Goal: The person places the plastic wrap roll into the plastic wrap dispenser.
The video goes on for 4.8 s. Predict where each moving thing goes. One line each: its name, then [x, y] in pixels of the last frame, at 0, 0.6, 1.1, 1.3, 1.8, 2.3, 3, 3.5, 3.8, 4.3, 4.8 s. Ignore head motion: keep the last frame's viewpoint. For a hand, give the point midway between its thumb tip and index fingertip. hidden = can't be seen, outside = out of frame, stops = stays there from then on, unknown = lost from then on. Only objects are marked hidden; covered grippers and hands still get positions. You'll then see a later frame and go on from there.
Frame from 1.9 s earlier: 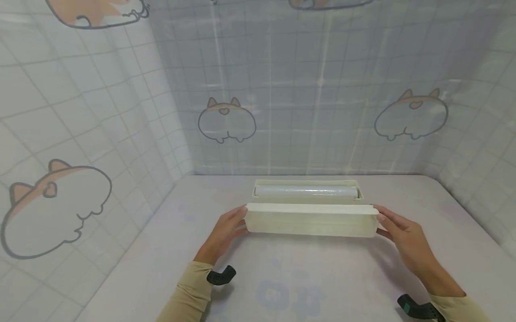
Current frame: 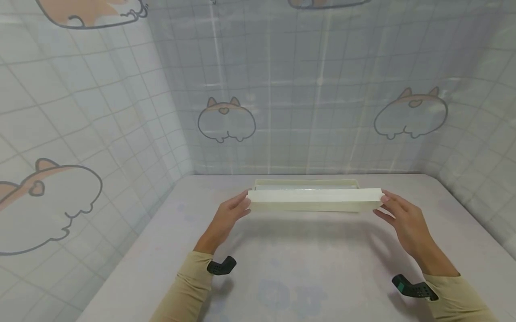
long white dispenser lid with green label: [314, 199] [314, 193] [313, 191] [310, 191] [308, 189] [308, 188] [308, 188] [308, 186] stops
left hand: [243, 197] [243, 194] [245, 190] [244, 189] [244, 190] [245, 190] [246, 194] [247, 193] [251, 191] stops
right hand: [376, 196] [372, 192] [369, 189] [366, 189] [360, 187] [358, 190] [355, 192] [354, 190] [355, 186] stops

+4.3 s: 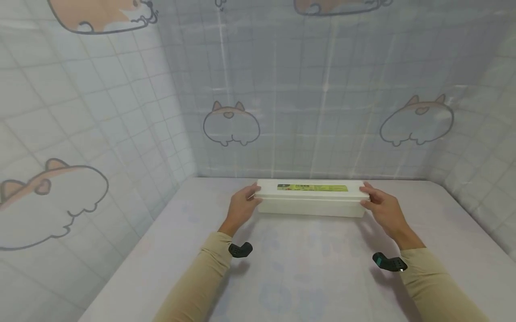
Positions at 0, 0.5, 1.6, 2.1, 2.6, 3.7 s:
right hand: [357, 194] [356, 194] [358, 194] [360, 194] [364, 193] [367, 200]

